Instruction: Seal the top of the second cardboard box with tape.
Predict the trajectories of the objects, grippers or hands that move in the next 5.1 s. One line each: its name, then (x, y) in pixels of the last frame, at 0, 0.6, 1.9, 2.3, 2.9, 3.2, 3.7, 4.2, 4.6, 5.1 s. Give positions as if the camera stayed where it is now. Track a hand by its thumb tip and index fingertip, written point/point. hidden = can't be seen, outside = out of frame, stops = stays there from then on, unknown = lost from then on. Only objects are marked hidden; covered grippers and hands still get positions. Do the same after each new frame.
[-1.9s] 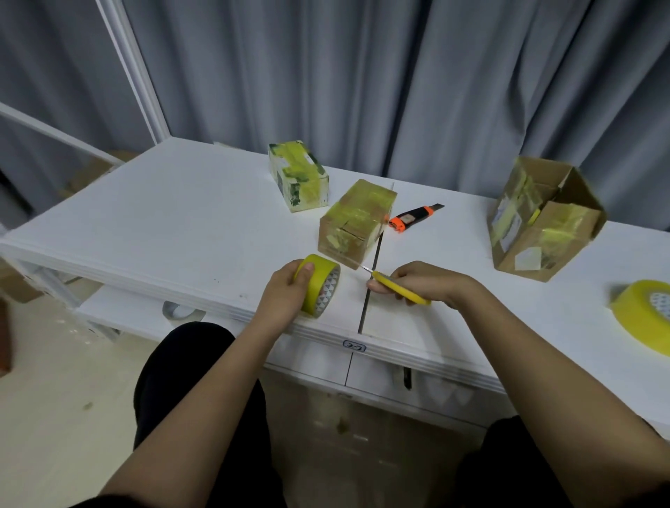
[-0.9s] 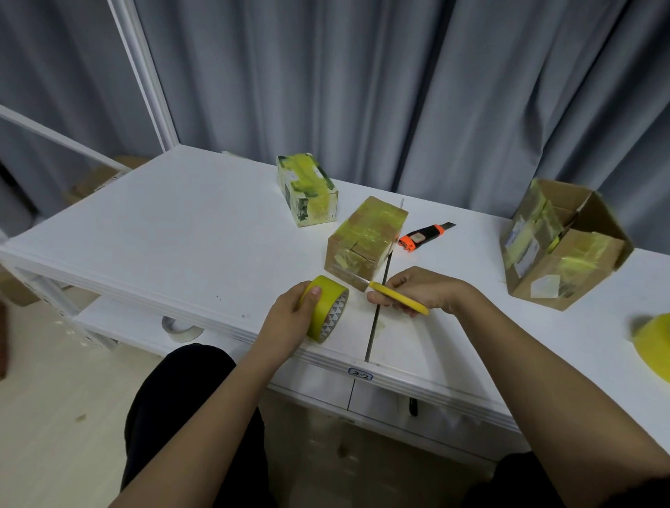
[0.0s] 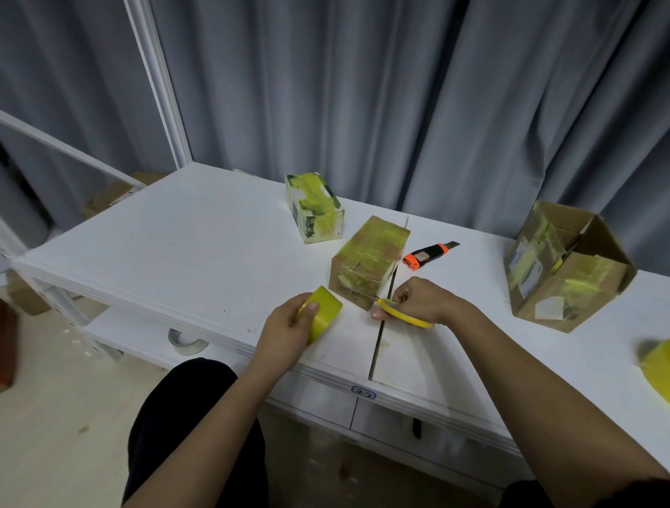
small yellow tape roll: (319, 313) (269, 293) (269, 293) (269, 293) (269, 293) (269, 293) (269, 293) (269, 293) (269, 293) (271, 286)
yellow-handled scissors: (389, 308) (390, 308) (403, 322) (403, 322) (403, 322) (403, 322) (405, 320) (467, 308) (462, 319) (462, 319)
closed brown taped cardboard box: (370, 261) (374, 259) (375, 253) (375, 253) (379, 253) (379, 255) (375, 250) (372, 257) (380, 278) (360, 300)
left hand: (312, 300)/(319, 293) (339, 274)/(368, 253) (366, 254)/(375, 246) (375, 281)/(377, 253) (353, 274)/(373, 254) (361, 281)/(377, 254) (392, 261)/(369, 235) (378, 274)/(359, 238) (377, 307)/(353, 261) (305, 291)/(282, 284)
right hand: (368, 312)/(406, 310) (372, 321)/(406, 310) (370, 274)/(379, 253) (368, 286)/(376, 237) (378, 291)/(396, 246) (387, 283)/(387, 256) (425, 338)/(419, 312) (464, 325)/(475, 333) (423, 295)/(432, 281) (378, 287)/(387, 260)

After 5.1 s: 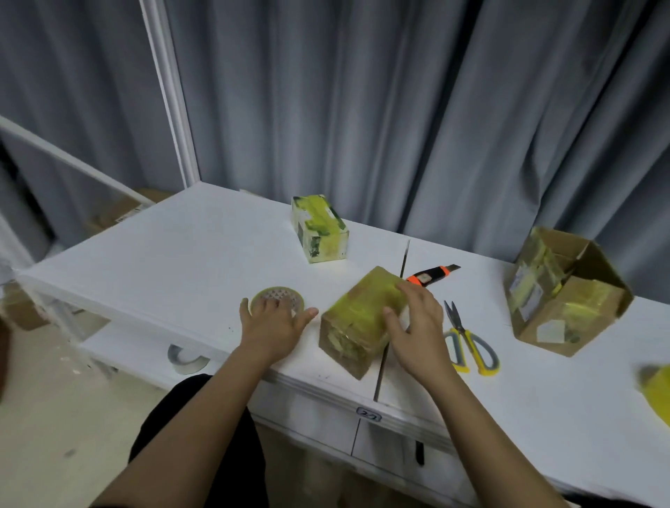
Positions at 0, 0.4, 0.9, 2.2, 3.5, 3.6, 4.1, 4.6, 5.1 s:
small yellow tape roll: (277, 304) (283, 304) (334, 283) (357, 292) (336, 282) (335, 285) (332, 301) stops
closed brown taped cardboard box: (365, 319) (378, 306) (378, 314) stops
left hand: (312, 310)/(288, 302) (287, 311)/(294, 300) (337, 307)/(341, 298) (363, 284)/(350, 291) (345, 258)/(333, 270) (342, 256)/(335, 270) (361, 284)/(339, 283) (364, 288)/(339, 283) (366, 291)/(341, 284)
right hand: (385, 307)/(394, 280) (371, 339)/(359, 299) (347, 281)/(348, 253) (382, 256)/(384, 247) (443, 274)/(440, 273) (438, 281)/(437, 281) (430, 305)/(429, 304) (429, 304)/(463, 288) (429, 306)/(462, 290)

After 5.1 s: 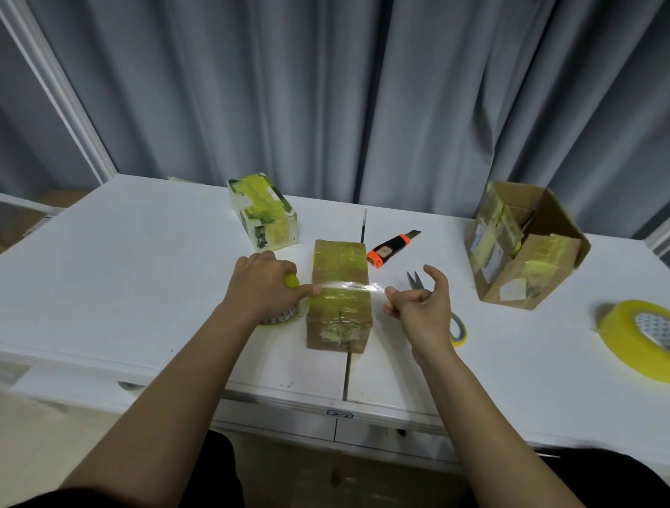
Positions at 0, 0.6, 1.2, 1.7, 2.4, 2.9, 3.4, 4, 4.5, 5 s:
small yellow tape roll: (284, 300) (280, 305) (282, 313) (295, 327) (346, 304) (302, 239) (350, 319) (349, 321) (336, 270) (359, 315)
closed brown taped cardboard box: (340, 295) (340, 295) (336, 293) (291, 277) (307, 291) (295, 290) (298, 286) (301, 287) (302, 309) (312, 298)
left hand: (319, 284)/(292, 279) (315, 287)/(290, 286) (315, 285)/(290, 294) (292, 308)/(278, 287) (292, 280)/(288, 267) (304, 303)/(268, 255) (306, 297)/(272, 252) (313, 295)/(316, 245) (301, 271)/(292, 258) (324, 319)/(287, 262)
right hand: (389, 289)/(422, 266) (403, 283)/(400, 266) (361, 294)/(361, 283) (321, 262)/(330, 270) (339, 293)/(363, 263) (296, 234)/(301, 203) (340, 302)/(329, 286) (345, 310)/(337, 272) (321, 266)/(328, 235) (338, 289)/(338, 281)

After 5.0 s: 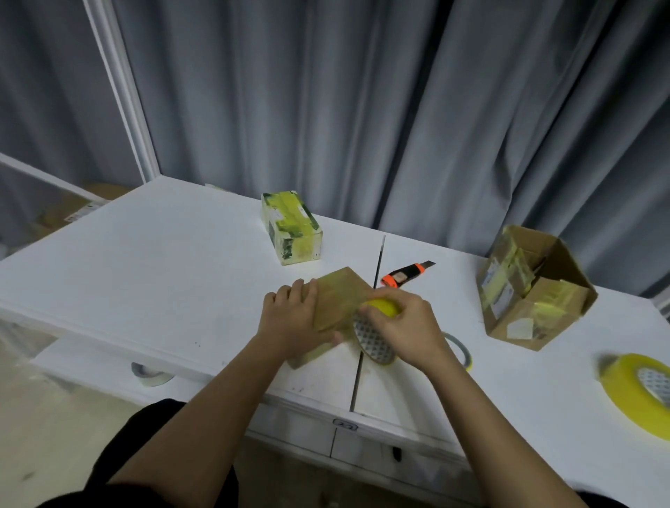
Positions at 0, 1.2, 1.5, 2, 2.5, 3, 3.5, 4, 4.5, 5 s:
small yellow tape roll: (378, 331) (360, 261) (356, 271) (369, 339) (370, 329) (382, 280) (387, 332) (392, 348) (429, 307) (404, 311)
closed brown taped cardboard box: (329, 312) (322, 305) (319, 301) (327, 296) (332, 290) (323, 311) (331, 306) (333, 305) (335, 324) (341, 315)
left hand: (341, 332)/(312, 275) (324, 288)/(301, 272) (322, 312)/(298, 258) (329, 303)/(301, 257) (334, 298)/(344, 264) (333, 283)/(314, 275) (339, 322)/(312, 271) (341, 324)/(354, 274) (355, 309)/(359, 294) (349, 335)/(326, 278)
right hand: (362, 305)/(362, 298) (348, 241)/(347, 235) (353, 240)/(347, 239) (361, 299)/(352, 303) (360, 301)/(351, 302) (367, 259)/(371, 265) (372, 301)/(380, 326) (365, 315)/(376, 338) (403, 305)/(388, 297) (388, 268)/(399, 305)

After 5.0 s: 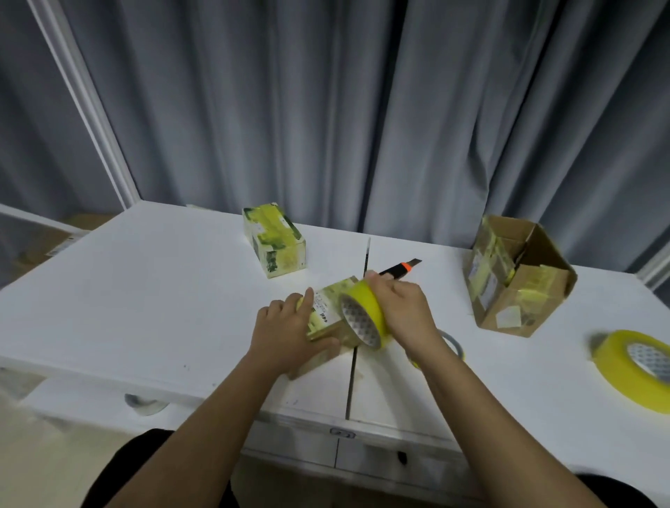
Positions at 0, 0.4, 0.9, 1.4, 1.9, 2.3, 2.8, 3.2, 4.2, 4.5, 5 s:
small yellow tape roll: (364, 314) (386, 387) (383, 360) (383, 360) (336, 361) (309, 386) (315, 397) (320, 400) (321, 408) (315, 403) (315, 396)
yellow-handled scissors: (444, 344) (444, 344) (444, 344) (444, 344) (444, 344) (444, 344) (429, 351) (429, 349) (389, 373) (369, 358) (367, 351)
closed brown taped cardboard box: (327, 322) (331, 324) (331, 319) (331, 302) stops
left hand: (338, 341)/(310, 286) (338, 331)/(311, 281) (338, 328)/(331, 275) (326, 314)/(318, 304) (339, 344)/(333, 364) (307, 350)/(304, 371) (308, 349)/(316, 343) (304, 349)/(308, 325) (310, 340)/(310, 330) stops
right hand: (367, 270)/(382, 306) (372, 331)/(384, 333) (359, 334)/(346, 304) (351, 292)/(344, 276) (355, 286)/(348, 273) (352, 283)/(348, 270) (421, 355)/(429, 352) (420, 347)/(435, 348) (366, 363)/(391, 377) (352, 355)/(368, 364) (351, 360)/(372, 359)

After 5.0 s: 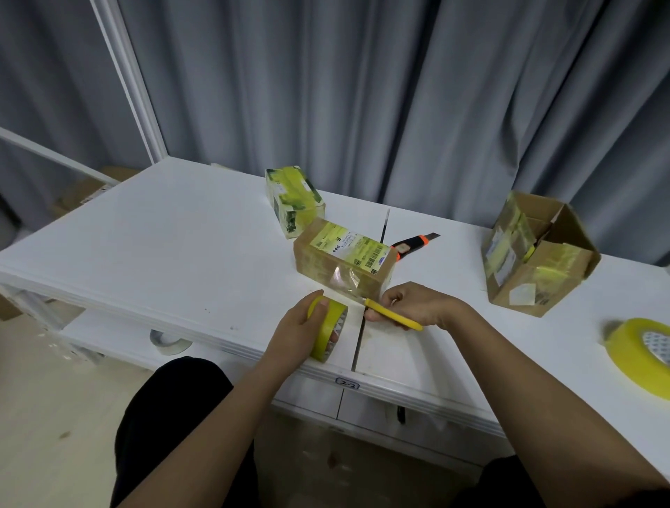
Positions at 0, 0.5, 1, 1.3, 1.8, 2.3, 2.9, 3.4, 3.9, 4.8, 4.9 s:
small yellow tape roll: (328, 329) (325, 329) (309, 310) (301, 304) (298, 298) (300, 295) (296, 296) (295, 295) (367, 310) (331, 310) (338, 311)
closed brown taped cardboard box: (345, 260) (345, 260) (345, 260) (339, 260) (335, 257) (339, 259) (333, 250) (336, 240) (454, 298) (427, 294) (448, 288)
left hand: (322, 297)/(323, 287) (316, 299)/(320, 290) (301, 286)/(306, 273) (292, 280)/(301, 267) (288, 275)/(299, 263) (289, 271)/(299, 257) (281, 272)/(288, 259) (280, 270)/(289, 255) (354, 280)/(365, 266) (317, 281)/(325, 266) (323, 281)/(332, 267)
right hand: (361, 315)/(381, 318) (360, 313)/(392, 306) (387, 304)/(390, 303) (347, 254)/(341, 240) (347, 282)/(340, 245) (338, 260)/(364, 230) (337, 258)/(360, 222) (354, 238)/(357, 224) (471, 297)/(481, 285) (423, 311)/(460, 287) (441, 305)/(483, 286)

